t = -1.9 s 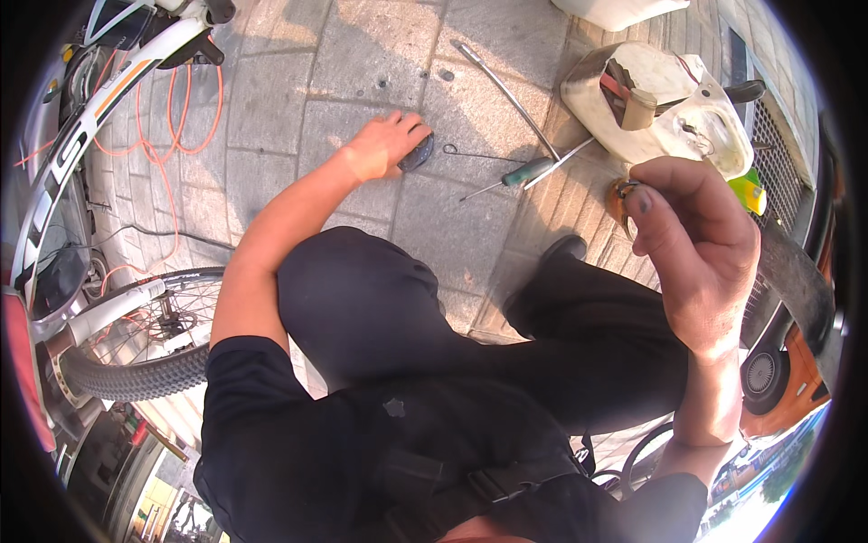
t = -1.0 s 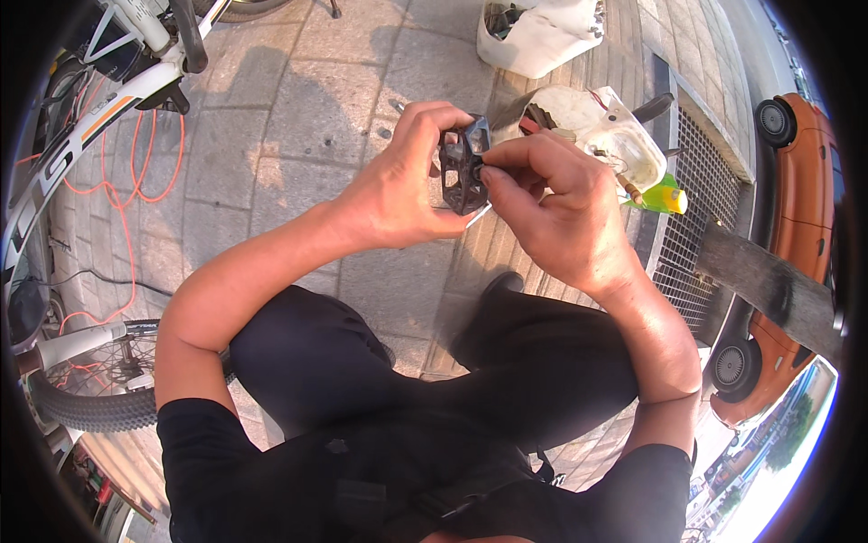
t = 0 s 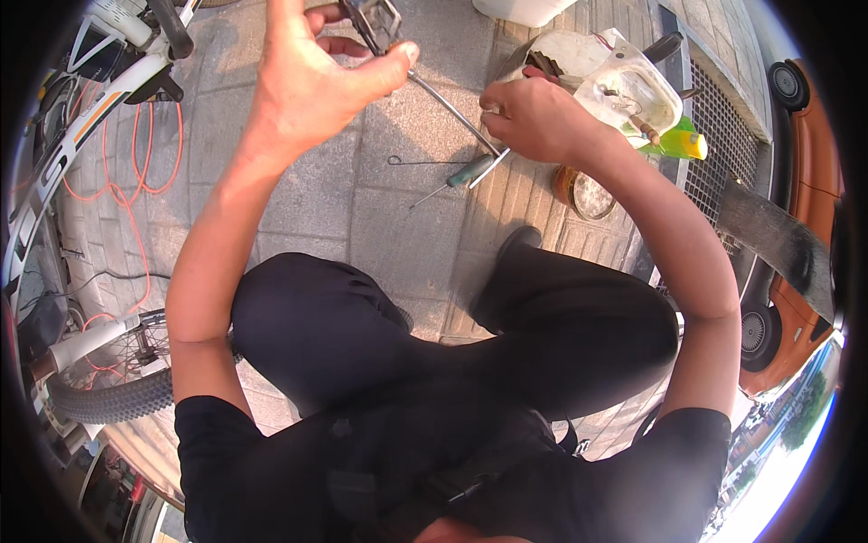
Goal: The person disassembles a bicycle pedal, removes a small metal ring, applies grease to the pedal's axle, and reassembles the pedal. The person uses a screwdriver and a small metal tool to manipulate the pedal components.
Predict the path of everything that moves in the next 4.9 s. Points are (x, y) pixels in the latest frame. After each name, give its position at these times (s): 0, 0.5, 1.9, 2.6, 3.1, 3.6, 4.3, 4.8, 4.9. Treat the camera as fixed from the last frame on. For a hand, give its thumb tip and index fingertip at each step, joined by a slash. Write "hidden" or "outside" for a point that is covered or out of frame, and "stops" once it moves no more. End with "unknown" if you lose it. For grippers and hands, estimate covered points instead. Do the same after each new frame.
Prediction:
black bicycle pedal: (373, 20) (365, 68) (197, 72) (195, 76) (191, 81) (199, 76) stops
green-handled screwdriver: (458, 178) (451, 182) hidden outside (199, 12) outside outside outside outside
left hand: (405, 52)/outside (453, 101)/outside (261, 91)/(149, 59) (253, 94)/(145, 66) (255, 92)/(148, 63) (263, 94)/(153, 57) (269, 93)/(160, 52) stops
right hand: (498, 115)/(496, 112) (475, 178)/(468, 168) unknown

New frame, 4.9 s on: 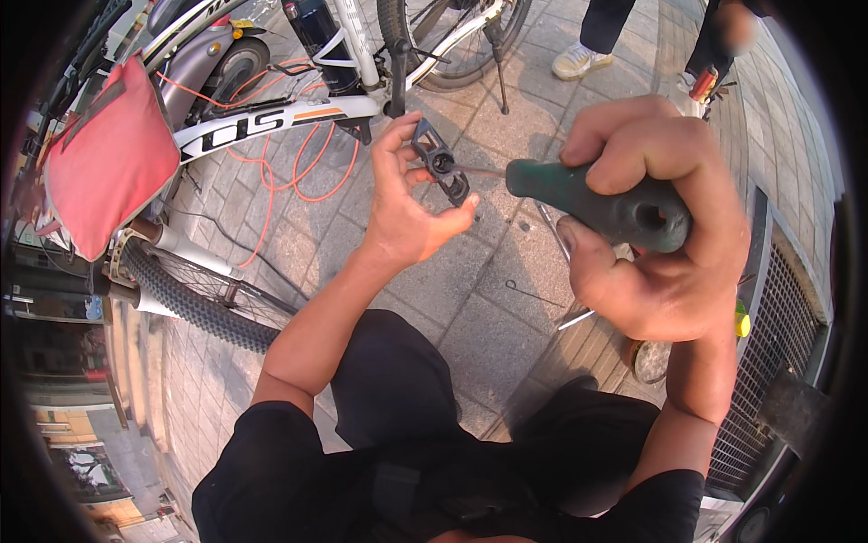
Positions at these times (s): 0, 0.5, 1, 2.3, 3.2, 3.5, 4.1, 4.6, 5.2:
green-handled screwdriver: (567, 191) (567, 193) (567, 193) (561, 189) (586, 183) (576, 186) (590, 175) (573, 180) (566, 176)
right hand: (588, 231)/(605, 183) (586, 230)/(603, 182) (587, 228)/(599, 180) (571, 216)/(585, 161) (595, 221)/(626, 158) (595, 223)/(623, 164) (606, 210)/(635, 148) (588, 212)/(608, 157) (575, 205)/(592, 153)

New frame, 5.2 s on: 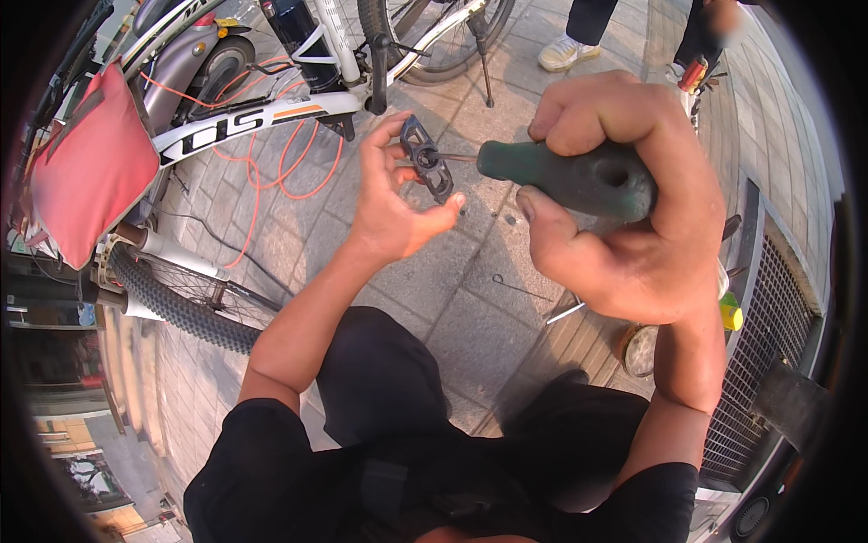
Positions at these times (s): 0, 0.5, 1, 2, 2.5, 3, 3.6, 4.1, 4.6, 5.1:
black bicycle pedal: (426, 159) (428, 160) (424, 156) (444, 184) (438, 250) (369, 192) (367, 201) (413, 193) (423, 195) (426, 194)
green-handled screwdriver: (540, 168) (548, 163) (539, 149) (575, 123) (561, 204) (485, 312) stops
small metal bearing ring: hidden hidden hidden hidden hidden hidden hidden (456, 164) (435, 199) (431, 195)
left hand: (460, 201)/(406, 120) (462, 203)/(408, 119) (457, 196)/(400, 117) (448, 217)/(436, 154) (422, 260)/(441, 233) (361, 181)/(377, 141) (325, 180)/(390, 181) (370, 175)/(435, 179) (392, 172)/(460, 174) (380, 170)/(445, 177)
right hand: (552, 199)/(567, 143) (554, 196)/(568, 135) (560, 186)/(577, 121) (619, 95)/(618, 85) (580, 180)/(586, 170) (506, 294)/(507, 288) (421, 272)/(420, 270) (462, 170)/(458, 161) (449, 197)/(444, 187) (470, 231)/(432, 199)

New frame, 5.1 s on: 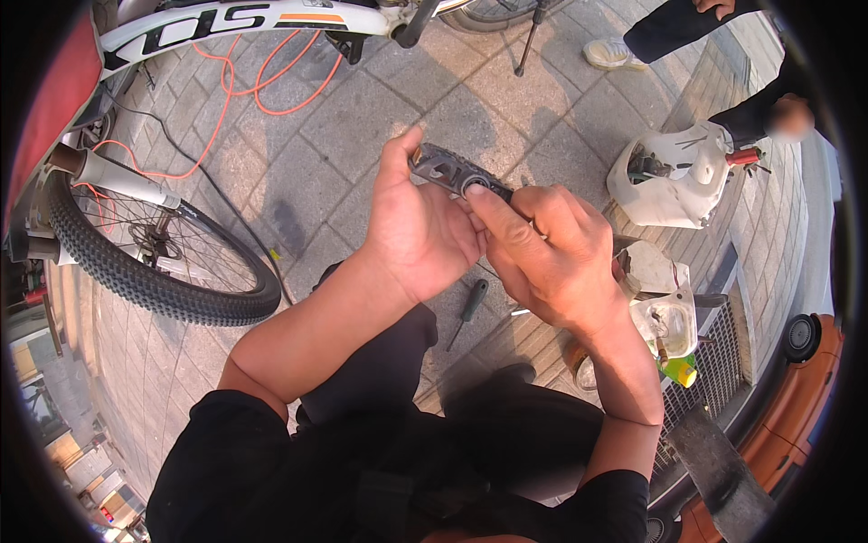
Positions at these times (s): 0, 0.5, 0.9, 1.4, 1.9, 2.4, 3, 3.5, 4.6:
black bicycle pedal: (457, 174) (436, 157) (442, 168) (450, 172) (451, 174) (450, 173) (451, 174) (452, 181) (434, 174)
left hand: (408, 126)/(485, 160) (370, 119)/(450, 140) (385, 116)/(463, 152) (402, 122)/(475, 160) (397, 122)/(472, 158) (389, 118)/(461, 157) (388, 118)/(463, 163) (403, 126)/(476, 171) (371, 126)/(461, 159)
right hand: (502, 239)/(482, 199) (472, 253)/(466, 187) (505, 234)/(482, 195) (491, 217)/(504, 204) (487, 214)/(500, 208) (482, 208)/(492, 227) (485, 211)/(491, 224) (492, 216)/(499, 226) (471, 257)/(469, 198)

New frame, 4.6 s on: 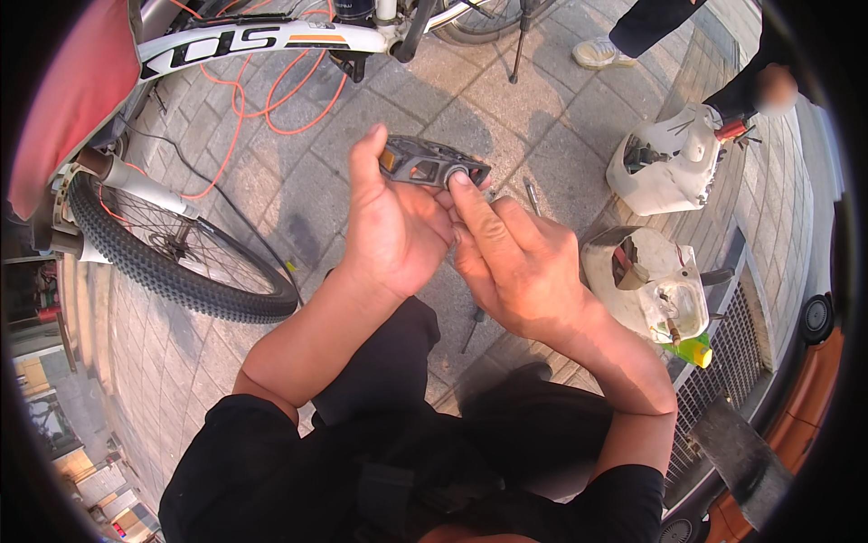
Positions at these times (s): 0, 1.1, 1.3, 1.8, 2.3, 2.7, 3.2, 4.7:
small metal bearing ring: hidden hidden hidden (444, 163) (449, 169) (462, 175) (452, 160) hidden
left hand: (374, 124)/(454, 148) (373, 118)/(445, 146) (368, 120)/(441, 142) (363, 120)/(452, 138) (377, 115)/(449, 140) (379, 115)/(449, 142) (389, 123)/(450, 163) (391, 118)/(453, 157)
right hand: (470, 236)/(461, 175) (481, 240)/(462, 169) (459, 250)/(468, 165) (483, 215)/(489, 179) (470, 197)/(470, 196) (473, 192)/(467, 197) (479, 199)/(482, 186) (484, 214)/(493, 204)

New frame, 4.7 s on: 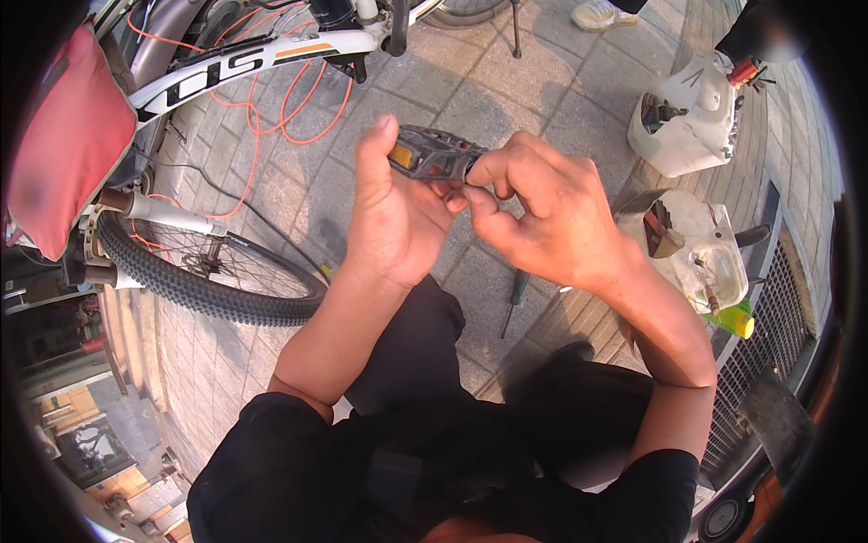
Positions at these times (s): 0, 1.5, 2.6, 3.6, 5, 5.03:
black bicycle pedal: (434, 155) (421, 148) (414, 150) stops
left hand: (372, 114)/(442, 140) (364, 121)/(436, 142) (357, 125)/(425, 152) stops
right hand: (483, 193)/(487, 181) (541, 244)/(539, 239) (459, 151)/(456, 147) (451, 152)/(459, 149) stops

